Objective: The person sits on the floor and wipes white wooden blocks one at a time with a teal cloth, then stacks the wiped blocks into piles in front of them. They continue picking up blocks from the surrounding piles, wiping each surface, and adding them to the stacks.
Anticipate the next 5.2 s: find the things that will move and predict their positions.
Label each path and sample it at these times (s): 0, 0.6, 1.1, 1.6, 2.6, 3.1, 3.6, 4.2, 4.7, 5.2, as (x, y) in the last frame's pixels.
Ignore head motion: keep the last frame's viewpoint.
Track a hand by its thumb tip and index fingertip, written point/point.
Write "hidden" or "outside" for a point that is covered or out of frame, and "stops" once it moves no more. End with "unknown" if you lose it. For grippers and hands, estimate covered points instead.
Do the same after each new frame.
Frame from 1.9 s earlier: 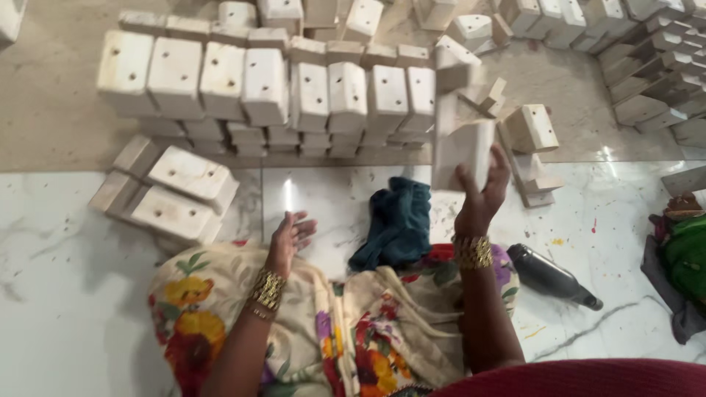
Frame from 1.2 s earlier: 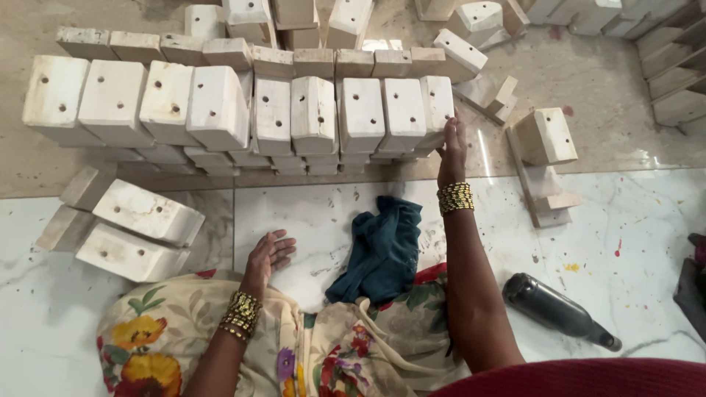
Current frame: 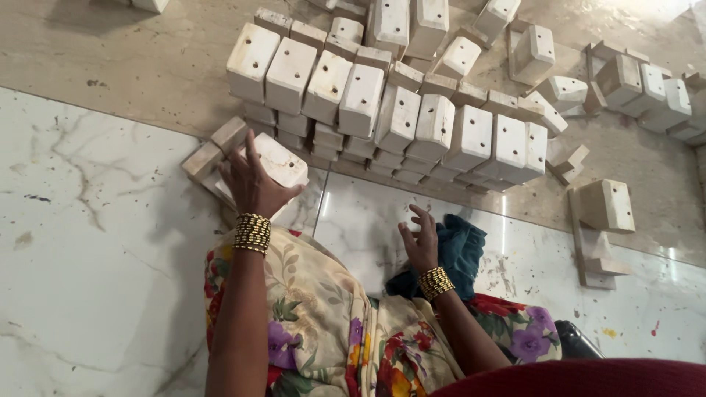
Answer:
white wooden block: (268, 158) (386, 192) (593, 155) (527, 176) hidden hidden hidden hidden hidden hidden
white wooden block: (210, 171) (210, 171) (210, 171) (232, 183) (335, 199) (603, 139) (545, 145) stops
white wooden block: hidden hidden hidden hidden (245, 190) (245, 190) (245, 190) (239, 187) (314, 207) (425, 209)
left hand: (302, 186)/(245, 131) (421, 255)/(407, 206) (473, 250)/(468, 183) (287, 196)/(232, 178) (337, 204)/(323, 191) (460, 202)/(444, 167) (417, 218)/(407, 200) (274, 166)/(203, 179) (320, 204)/(294, 201) (345, 223)/(340, 216)
right hand: (400, 225)/(410, 206) (400, 271)/(401, 224) (539, 198)/(605, 199) (507, 181)/(534, 169) (417, 242)/(441, 203) (562, 176)/(609, 169) (538, 161)/(545, 149) (514, 185)/(529, 173) (399, 226)/(405, 201) (439, 235)/(447, 207)

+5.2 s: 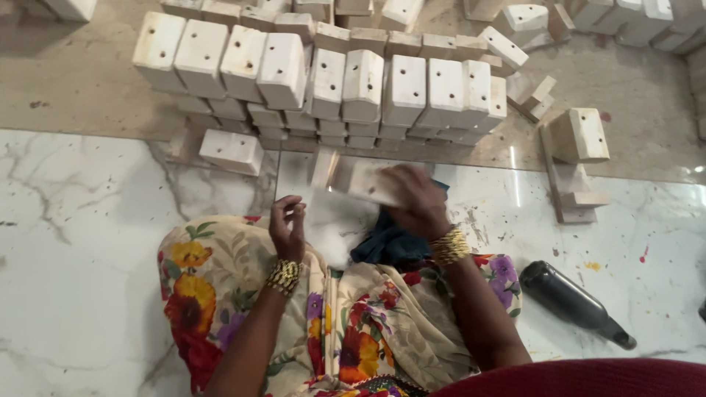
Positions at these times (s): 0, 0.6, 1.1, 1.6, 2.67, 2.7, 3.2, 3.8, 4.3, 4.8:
teal cloth: (392, 240) (392, 240) (392, 240) (392, 240) (392, 240) (392, 240) (405, 218) (325, 212) (307, 235) (276, 204)
white wooden block: (362, 180) (518, 80) (511, 74) stops
white wooden block: (222, 150) (222, 150) (222, 150) (216, 150) (306, 210) (306, 209) (294, 204) (270, 201) (279, 200) hidden
left hand: (299, 208)/(296, 201) (419, 129)/(408, 98) (352, 174)/(335, 145) (255, 139)/(199, 133) (244, 179)/(268, 171) (242, 178)/(268, 171) (228, 179)/(251, 172) (234, 187)/(261, 176) (238, 182)/(267, 173) (229, 185)/(263, 170)
right hand: (389, 203)/(386, 174) (507, 103)/(541, 87) (503, 117)/(530, 99) (383, 183)/(383, 167) (334, 241)/(346, 198) (334, 241)/(346, 198) (391, 235)/(414, 200) (300, 224)/(302, 192) (315, 258)/(296, 241) (262, 221)/(263, 193)

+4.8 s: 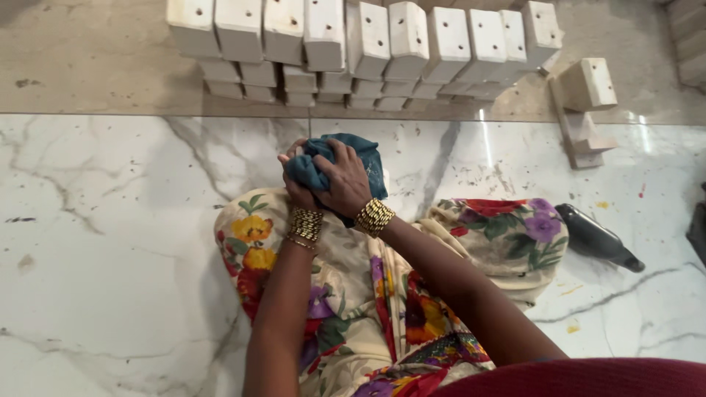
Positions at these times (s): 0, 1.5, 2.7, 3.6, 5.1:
teal cloth: (334, 168) (430, 181) (430, 181) (420, 174) (431, 173)
white wooden block: hidden (340, 168) (366, 9) (367, 26) (367, 26)
white wooden block: (449, 40) (449, 40) (449, 40) (449, 40) (380, 169)
left hand: (274, 155)/(304, 137) (270, 143)/(301, 125) (299, 130)/(314, 126) (336, 148)/(329, 143) (398, 205)/(378, 131)
right hand: (312, 189)/(313, 160) (356, 203)/(366, 162) outside (398, 216)/(395, 169) (406, 193)/(393, 166)

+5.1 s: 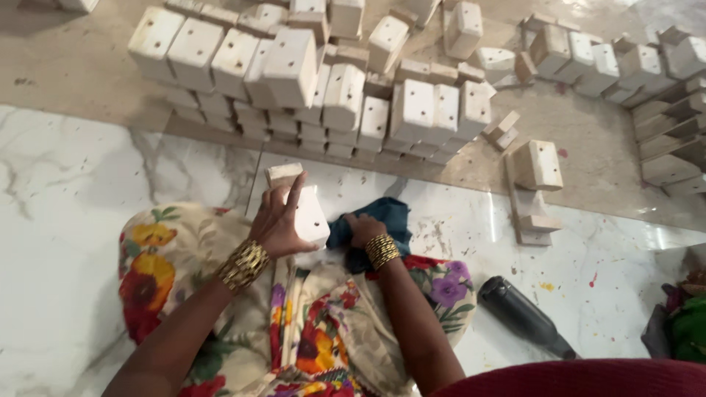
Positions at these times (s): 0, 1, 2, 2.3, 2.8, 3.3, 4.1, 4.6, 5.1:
teal cloth: (378, 226) (323, 199) (343, 229) (333, 196) (312, 247) (328, 227) (295, 214) (290, 226) (295, 209)
white wooden block: (300, 207) (288, 194) (288, 209) (279, 199) (279, 204) (269, 198) (261, 197) (264, 191) (259, 195)
left hand: (318, 247)/(301, 171) (274, 170)/(275, 174) (248, 168)/(273, 168) (260, 175)/(278, 173) (252, 177)/(266, 173) (265, 181)/(270, 176) (253, 184)/(269, 179) (234, 170)/(263, 171) (228, 169)/(260, 170)
right hand: (352, 242)/(344, 214) (322, 216)/(314, 189) (356, 233)/(342, 214) (299, 226)/(312, 202) (292, 280)/(286, 261) (299, 239)/(293, 205) (286, 173)/(291, 167) (272, 247)/(262, 230) (288, 231)/(293, 194)

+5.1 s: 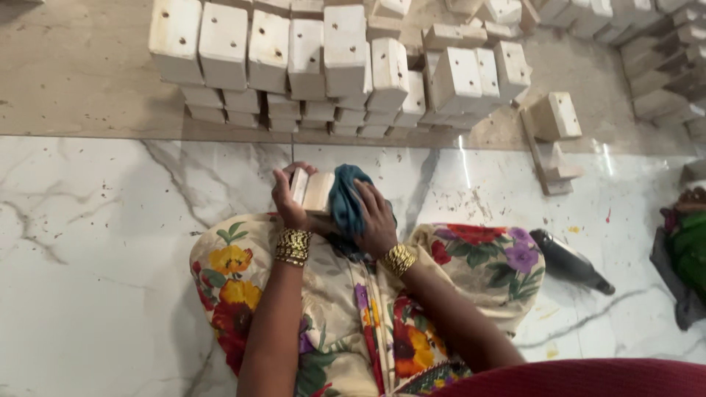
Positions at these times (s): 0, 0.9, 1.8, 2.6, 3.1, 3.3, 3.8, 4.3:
teal cloth: (353, 201) (363, 220) stops
white wooden block: (345, 45) (345, 45) (345, 45) (345, 45) (374, 73) (418, 161) (472, 178) (479, 177)
white wooden block: (318, 193) (301, 190) (451, 160) (452, 141) stops
left hand: (275, 170)/(306, 166) (214, 171)/(255, 157) (333, 183)/(332, 182) (323, 181)/(323, 174) (307, 174)/(312, 171) (319, 179)/(323, 176) (325, 187)/(325, 184) (332, 188)/(330, 184)
right hand: (348, 223)/(352, 186) (338, 234)/(347, 182) (459, 146)/(472, 150) (335, 84)/(384, 34) (402, 103)/(416, 79) (442, 199)/(446, 177) (454, 167)/(492, 170) (456, 177)/(490, 184)

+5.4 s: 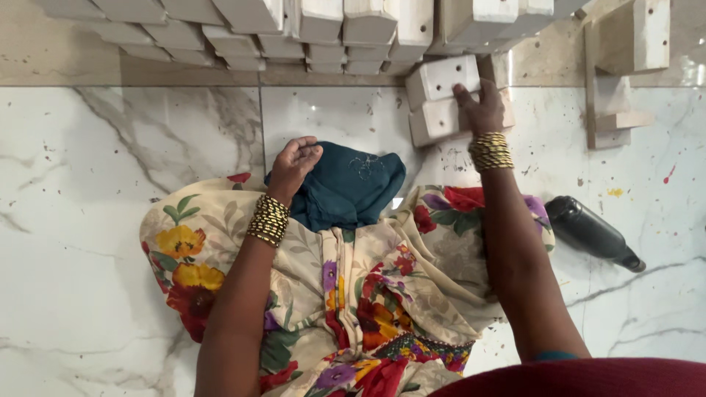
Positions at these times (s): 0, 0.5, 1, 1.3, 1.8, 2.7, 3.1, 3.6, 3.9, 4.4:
teal cloth: (343, 185) (343, 185) (343, 185) (343, 185) (343, 185) (377, 148) (320, 210) (312, 200) (298, 202) (304, 199)
white wooden block: (371, 18) (371, 18) outside (341, 28) (251, 213) (224, 179) (219, 200) (215, 186) (214, 194) (214, 210)
left hand: (318, 149)/(316, 140) (319, 140)/(316, 130) (312, 127)/(311, 113) (284, 121)/(299, 112) (212, 125)/(279, 107) (204, 126)/(221, 100) (242, 155)/(258, 124) (223, 136)/(241, 108) (275, 170)/(287, 121) (240, 153)/(259, 120)
right hand: (455, 84)/(474, 80) (442, 84)/(476, 55) (366, 44)/outside (371, 73)/outside (336, 237)/(303, 222) (390, 134)/(377, 119) (295, 185)/(287, 148) (329, 203)/(324, 191) (301, 156)/(288, 131) (316, 156)/(313, 140)

